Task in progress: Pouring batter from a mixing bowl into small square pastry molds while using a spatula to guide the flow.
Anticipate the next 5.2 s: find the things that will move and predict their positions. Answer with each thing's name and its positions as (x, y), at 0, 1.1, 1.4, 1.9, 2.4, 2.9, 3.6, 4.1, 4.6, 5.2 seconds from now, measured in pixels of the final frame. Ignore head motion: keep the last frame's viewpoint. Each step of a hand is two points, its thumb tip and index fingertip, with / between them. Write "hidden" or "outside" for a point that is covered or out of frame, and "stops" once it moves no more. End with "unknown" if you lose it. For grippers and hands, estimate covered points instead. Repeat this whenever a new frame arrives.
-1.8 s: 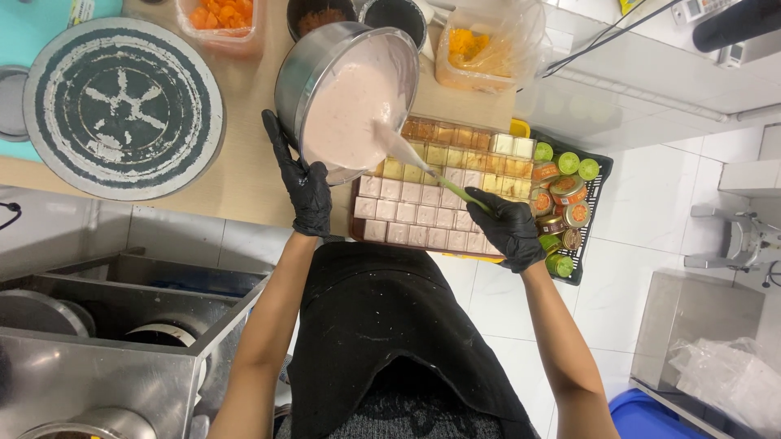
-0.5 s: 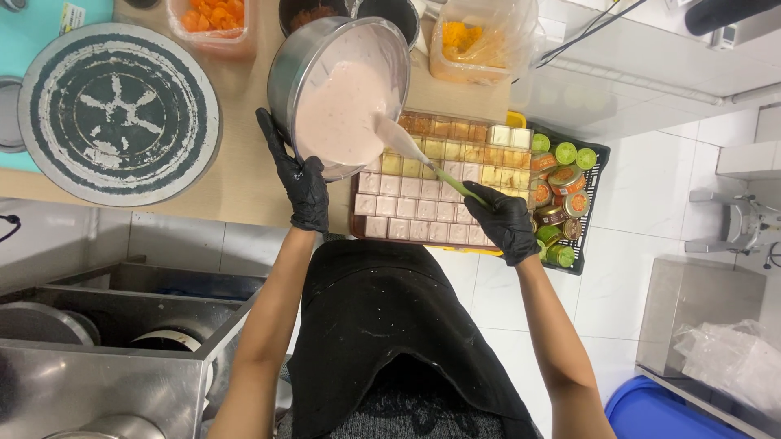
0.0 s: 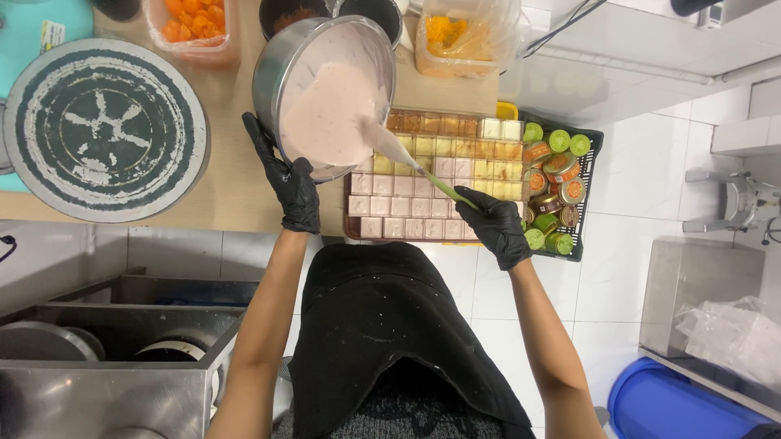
steel mixing bowl: (325, 96) (326, 91) (350, 100) (350, 100) (350, 102) (349, 100) (351, 100) (349, 101) (355, 97) (390, 98)
green-handled spatula: (421, 171) (440, 168) (435, 151) (428, 168) (428, 160) (434, 156) (432, 160) (432, 175) (448, 161) (460, 156)
left hand: (305, 161)/(252, 122) (302, 164)/(247, 115) (325, 155)/(268, 113) (326, 153)/(267, 116) (321, 168)/(269, 121) (322, 167)/(274, 124) (329, 157)/(272, 114) (319, 165)/(271, 118) (330, 154)/(273, 110) (357, 152)/(308, 104)
right hand: (457, 210)/(458, 192) (473, 209)/(473, 191) (471, 194)/(473, 176) (465, 207)/(465, 189) (461, 199)/(462, 181) (468, 196)/(471, 179) (468, 201)/(470, 184) (470, 214)/(470, 194) (483, 204)/(485, 186) (491, 197)/(494, 181)

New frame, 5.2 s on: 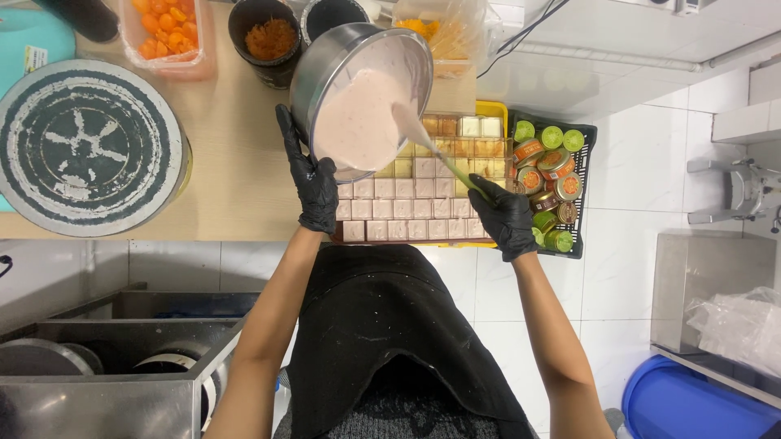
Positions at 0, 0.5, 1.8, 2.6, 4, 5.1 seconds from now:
steel mixing bowl: (361, 101) (363, 101) (364, 101) (362, 102) (360, 95) (404, 101)
green-handled spatula: (439, 155) (440, 157) (442, 167) (436, 164) (453, 170) (466, 162)
left hand: (330, 157)/(281, 111) (334, 152)/(285, 112) (334, 155)/(287, 110) (333, 152)/(282, 111) (327, 162)/(279, 105) (361, 168)/(327, 102)
right hand: (471, 194)/(474, 178) (476, 200)/(479, 181) (480, 207)/(481, 188) (473, 206)/(475, 188) (489, 212)/(489, 195) (495, 206)/(499, 190)

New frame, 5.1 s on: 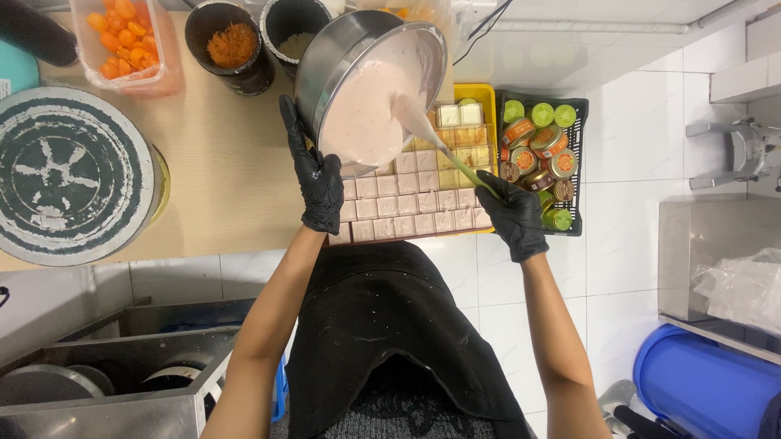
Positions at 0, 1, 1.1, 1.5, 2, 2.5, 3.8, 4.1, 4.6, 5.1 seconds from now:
steel mixing bowl: (370, 93) (367, 96) (365, 96) (365, 96) (358, 95) (328, 94) (348, 76) stops
green-handled spatula: (444, 149) (439, 171) (441, 171) (438, 164) (442, 162) (447, 159) (439, 143) (430, 139) (435, 138) (441, 151)
left hand: (335, 166)/(289, 103) (330, 169)/(287, 108) (329, 165)/(287, 109) (328, 168)/(283, 108) (327, 151)/(277, 108) (295, 167)/(249, 116) (323, 155)/(268, 97) (323, 159)/(272, 96) (324, 146)/(269, 96) (325, 152)/(273, 97)
right hand: (477, 192)/(481, 175) (475, 210)/(476, 191) (479, 211)/(482, 193) (473, 204)/(475, 186) (480, 205)/(483, 188) (489, 201)/(487, 181) (479, 181)/(478, 163) (468, 178)/(468, 159) (471, 178)/(472, 160) (478, 191)/(479, 173)

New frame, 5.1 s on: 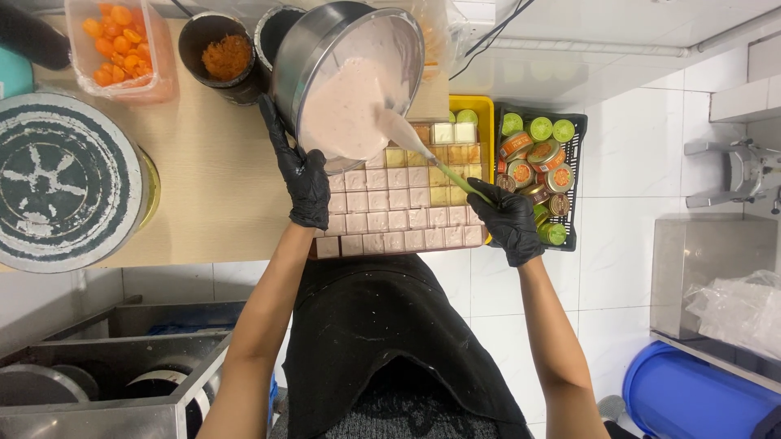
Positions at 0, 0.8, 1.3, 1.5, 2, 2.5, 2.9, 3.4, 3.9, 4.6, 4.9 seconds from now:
steel mixing bowl: (348, 85) (343, 88) (367, 80) (378, 78) (385, 83) (386, 85) (387, 84) (383, 83) (382, 83) (378, 81) (376, 81)
green-handled spatula: (434, 160) (428, 157) (451, 137) (449, 138) (456, 156) (450, 163) (452, 154) (456, 159) (452, 167) (453, 163) (454, 177)
left hand: (319, 157)/(269, 100) (318, 157)/(264, 102) (337, 152)/(285, 90) (339, 148)/(302, 100) (346, 151)/(312, 101) (346, 151)/(317, 108) (345, 151)/(321, 111) (345, 150)/(314, 109) (345, 149)/(315, 109) (342, 146)/(306, 101) (340, 143)/(304, 104)
right hand: (469, 200)/(471, 183) (459, 198)/(461, 182) (478, 184)/(482, 167) (478, 183)/(482, 166) (489, 199)/(492, 180) (482, 205)/(485, 188) (478, 197)/(482, 181) (490, 203)/(495, 186) (486, 211)/(489, 192) (486, 210)/(490, 192) (490, 220)/(494, 202)

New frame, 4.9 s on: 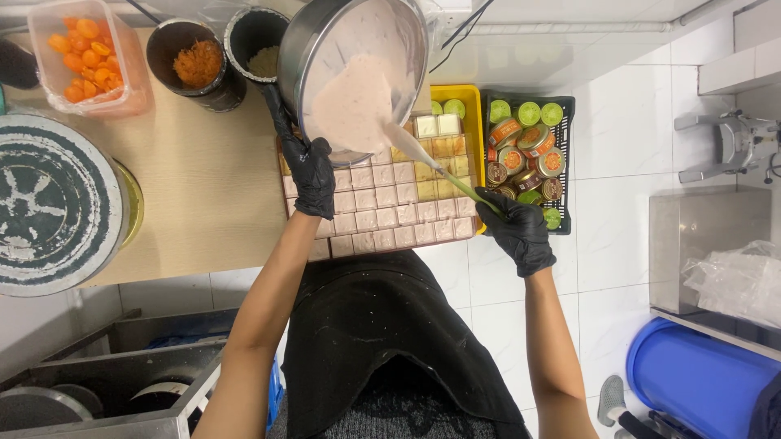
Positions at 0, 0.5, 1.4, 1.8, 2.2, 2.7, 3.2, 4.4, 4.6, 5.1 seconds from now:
steel mixing bowl: (353, 77) (348, 76) (280, 94) (284, 94) (284, 97) (286, 97) stops
green-handled spatula: (438, 168) (443, 158) (371, 117) (386, 152) (386, 133) (391, 144) (387, 154) (391, 159) (397, 163) (391, 156)
left hand: (322, 143)/(282, 107) (313, 144)/(270, 95) (265, 179)/(196, 131) (271, 179)/(205, 130) (271, 171)/(206, 136) (272, 179)/(208, 133) (274, 179)/(211, 130) (271, 162)/(213, 131) (276, 176)/(215, 129) (275, 175)/(208, 128)
right hand: (478, 210)/(481, 191) (483, 202)/(485, 184) (414, 153)/(414, 136) (431, 182)/(428, 164) (429, 169)/(429, 150) (442, 179)/(439, 158) (439, 186)/(437, 167) (434, 192)/(433, 172) (445, 198)/(444, 178) (439, 192)/(438, 173)

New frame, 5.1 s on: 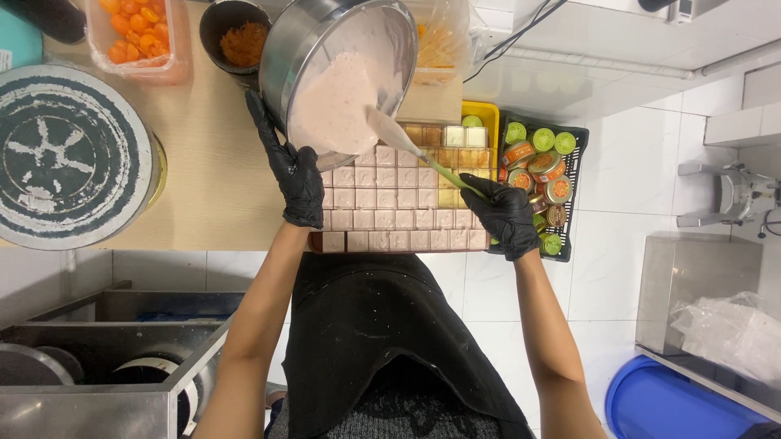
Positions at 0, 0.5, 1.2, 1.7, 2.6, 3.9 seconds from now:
steel mixing bowl: (338, 80) (327, 79) (305, 86) (303, 86) (301, 89) (284, 87)
green-handled spatula: (422, 155) (426, 159) (381, 120) (394, 146) (387, 141) (391, 147)
left hand: (308, 156)/(253, 98) (300, 153)/(244, 97) (281, 157)/(222, 120) (280, 167)/(219, 118) (278, 171)/(217, 122) (266, 150)/(200, 121)
right hand: (464, 197)/(466, 177) (467, 201)/(468, 180) (423, 159)/(423, 139) (438, 185)/(439, 165) (427, 181)/(429, 162) (433, 187)/(433, 168)

